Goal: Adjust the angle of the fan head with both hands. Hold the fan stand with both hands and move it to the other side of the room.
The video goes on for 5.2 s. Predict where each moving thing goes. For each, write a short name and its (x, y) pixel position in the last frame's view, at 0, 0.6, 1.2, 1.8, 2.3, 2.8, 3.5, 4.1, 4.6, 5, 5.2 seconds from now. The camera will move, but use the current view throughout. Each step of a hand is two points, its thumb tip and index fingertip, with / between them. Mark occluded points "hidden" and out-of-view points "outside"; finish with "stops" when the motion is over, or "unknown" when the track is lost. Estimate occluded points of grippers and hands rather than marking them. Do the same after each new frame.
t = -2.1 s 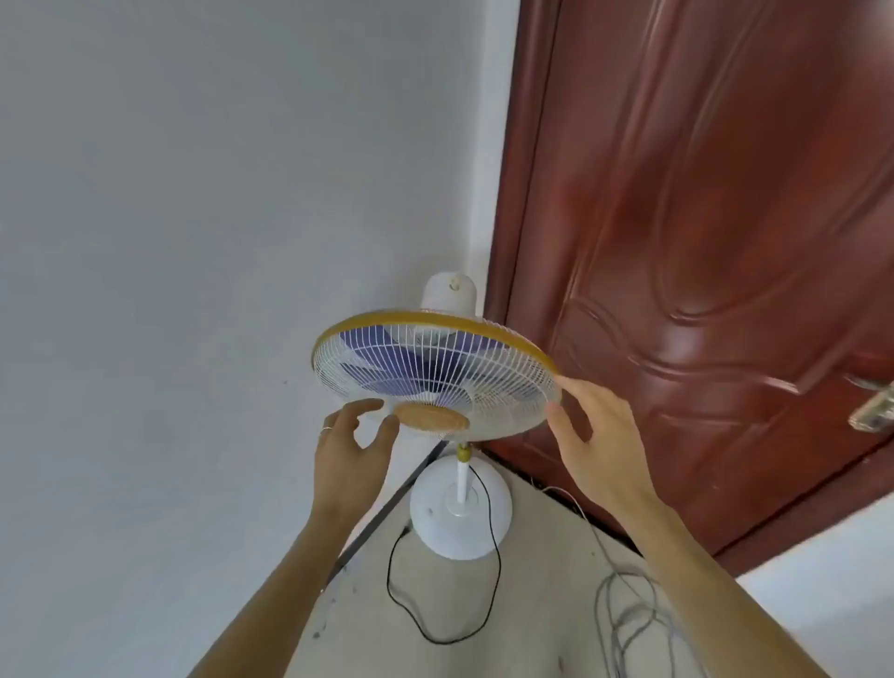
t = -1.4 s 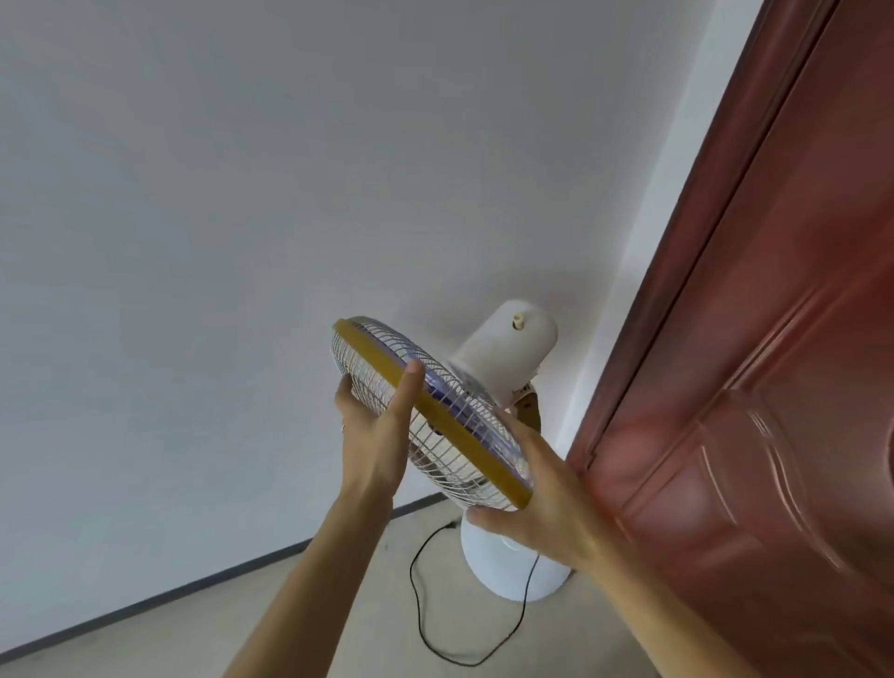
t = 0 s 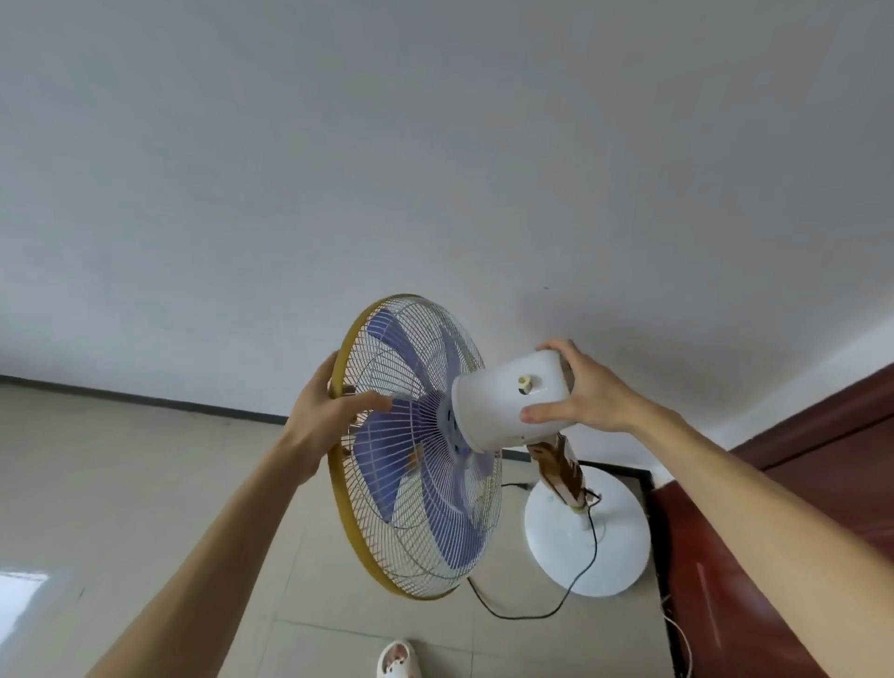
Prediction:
white and yellow pedestal fan with blue blades: (468, 426) (451, 405) (482, 404) (381, 469) (135, 569) outside outside hidden outside outside outside
black fan power cord: (559, 610) (559, 610) (586, 557) (521, 578) (473, 598) (330, 569) (25, 520) outside outside outside outside
left hand: (390, 400)/(367, 354) (546, 488)/(519, 445) (532, 419)/(514, 420) (440, 452)/(418, 458) (236, 517)/(216, 517) outside outside outside outside outside outside
right hand: (523, 416)/(535, 351) (505, 392)/(524, 334) (609, 416)/(604, 438) (517, 496)/(525, 487) (427, 514)/(421, 511) (185, 550)/(181, 543) outside outside outside outside outside

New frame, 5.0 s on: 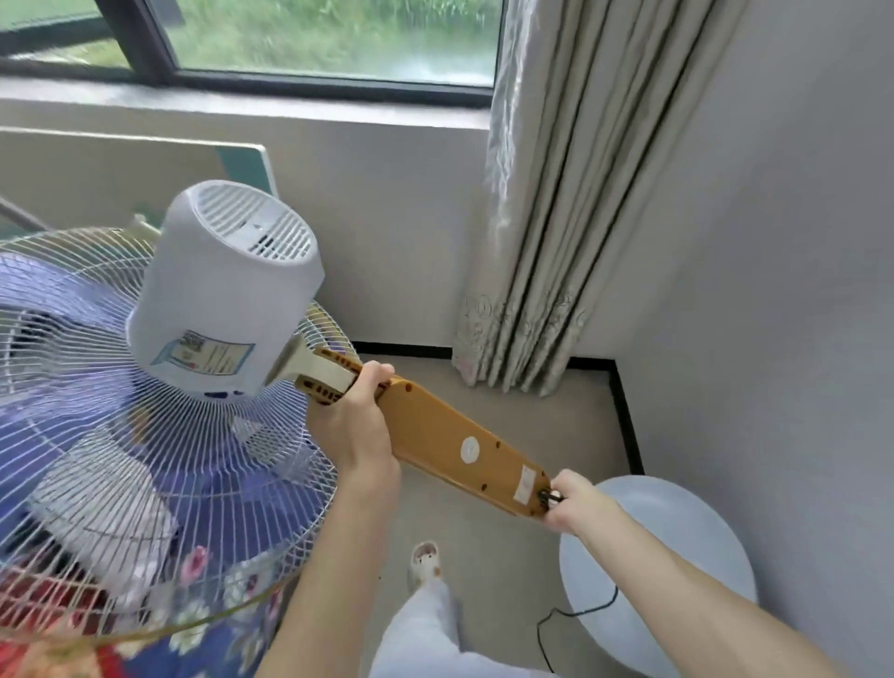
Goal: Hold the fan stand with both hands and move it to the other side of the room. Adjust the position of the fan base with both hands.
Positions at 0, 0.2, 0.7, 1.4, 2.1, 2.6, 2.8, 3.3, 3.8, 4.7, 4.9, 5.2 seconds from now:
white and yellow pedestal fan with blue blades: (293, 366) (321, 304) (416, 265) (487, 257) (539, 267) (539, 267) (539, 267) (543, 404) (536, 411) (574, 392) (578, 390) (597, 318)
black fan power cord: (566, 614) (562, 547) (548, 461) (533, 456) (543, 476) (543, 476) (543, 476) (543, 476) (543, 476) (543, 476) (543, 476) (614, 434)
left hand: (386, 367)/(367, 375) (394, 294)/(382, 296) (473, 240)/(458, 253) (571, 247)/(541, 246) (584, 337)/(550, 324) (537, 428)/(528, 414) (512, 439)/(507, 427) (494, 437)/(478, 428) (493, 418)/(470, 425) (536, 423)/(531, 427) (540, 424)/(535, 424) (545, 427)/(537, 431)
right hand: (546, 501)/(539, 489) (536, 436)/(532, 435) (533, 355)/(531, 351) (549, 351)/(541, 349) (600, 408)/(599, 411) (556, 450)/(562, 457) (523, 454)/(534, 460) (527, 474)/(529, 483) (550, 463)/(550, 475) (571, 450)/(572, 446) (581, 448)/(578, 445) (601, 445)/(596, 455)

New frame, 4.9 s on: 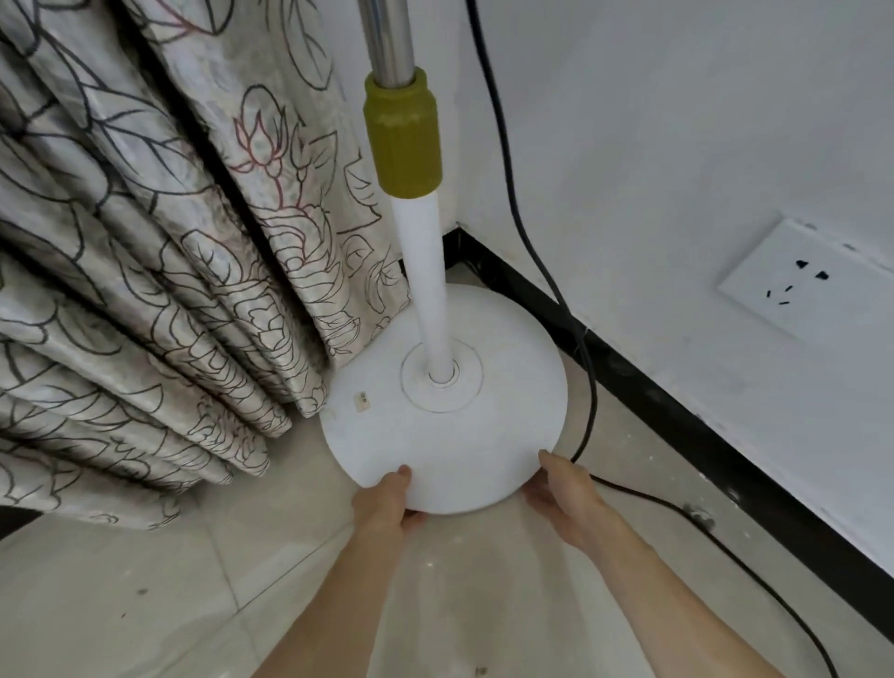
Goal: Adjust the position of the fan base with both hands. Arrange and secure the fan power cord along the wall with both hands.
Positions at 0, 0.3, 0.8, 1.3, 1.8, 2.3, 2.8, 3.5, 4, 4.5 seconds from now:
white and yellow pedestal fan with blue blades: (436, 335) (341, 6) stops
black fan power cord: (592, 391) (602, 393) (810, 275) (889, 129) outside outside outside outside outside outside
left hand: (412, 472)/(402, 478) (426, 486)/(415, 510) (770, 268)/(769, 180) outside/(831, 82) outside outside outside outside outside outside
right hand: (536, 458)/(523, 456) (582, 430)/(579, 450) (832, 341)/(831, 379) outside outside outside outside (819, 230)/(802, 223) outside outside

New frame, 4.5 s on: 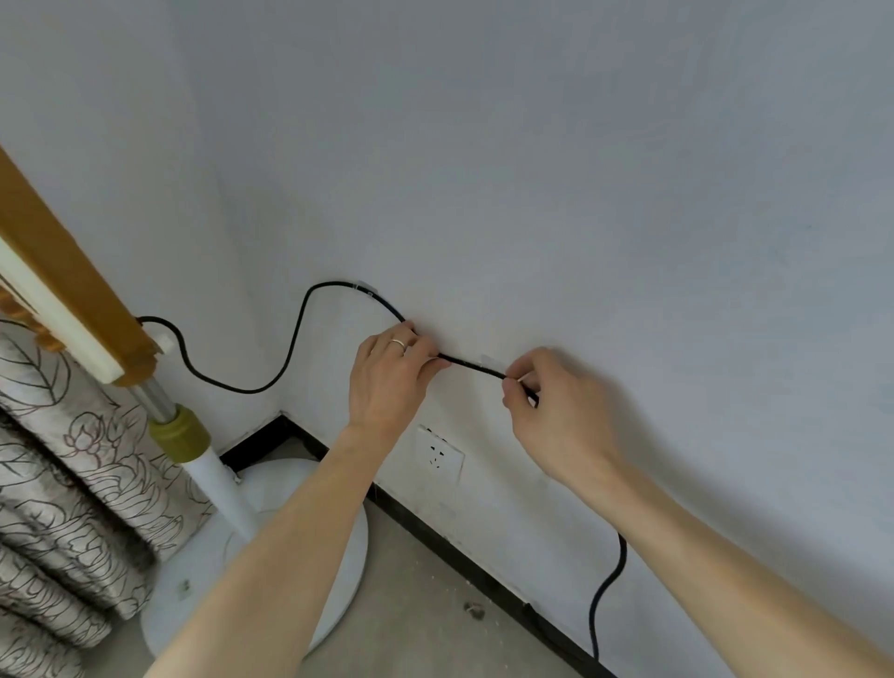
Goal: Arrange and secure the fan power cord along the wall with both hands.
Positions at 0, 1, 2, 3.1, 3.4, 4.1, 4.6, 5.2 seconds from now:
black fan power cord: (461, 362) (447, 347) (464, 359) (462, 350) (460, 339) (565, 416) (587, 401) (591, 398)
left hand: (437, 360)/(424, 362) (400, 356)/(413, 333) (506, 416)/(512, 430) (476, 556)/(489, 537) (488, 625)/(506, 591) (452, 550)/(455, 558) (446, 507)/(435, 510) (425, 565)/(431, 555)
right hand: (513, 381)/(511, 380) (524, 459)/(541, 428) (541, 507)/(540, 545) (538, 522)/(516, 540) (518, 504)/(497, 521) (498, 508)/(490, 503) (456, 546)/(457, 523) (486, 555)/(493, 555)

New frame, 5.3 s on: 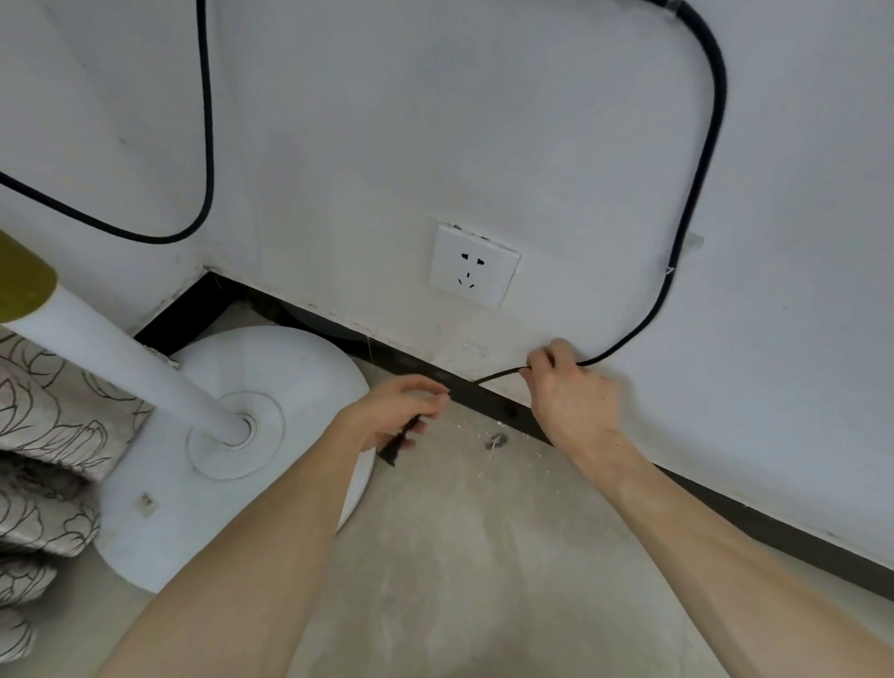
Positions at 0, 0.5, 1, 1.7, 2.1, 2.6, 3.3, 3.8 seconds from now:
black fan power cord: (712, 133) (726, 139) (723, 143) (709, 123) (702, 94) (671, 56) (577, 11) (569, 19)
left hand: (449, 401)/(448, 396) (441, 354)/(441, 360) (448, 353)/(448, 364) (415, 362)/(410, 368) (401, 313)/(406, 323) (445, 323)/(429, 326) (446, 316)/(447, 341) (448, 322)/(439, 329)
right hand: (544, 390)/(554, 386) (526, 406)/(519, 365) (518, 432)/(513, 359) (506, 426)/(515, 352) (516, 432)/(533, 370) (570, 449)/(579, 410) (584, 433)/(575, 424) (655, 369)/(628, 406)

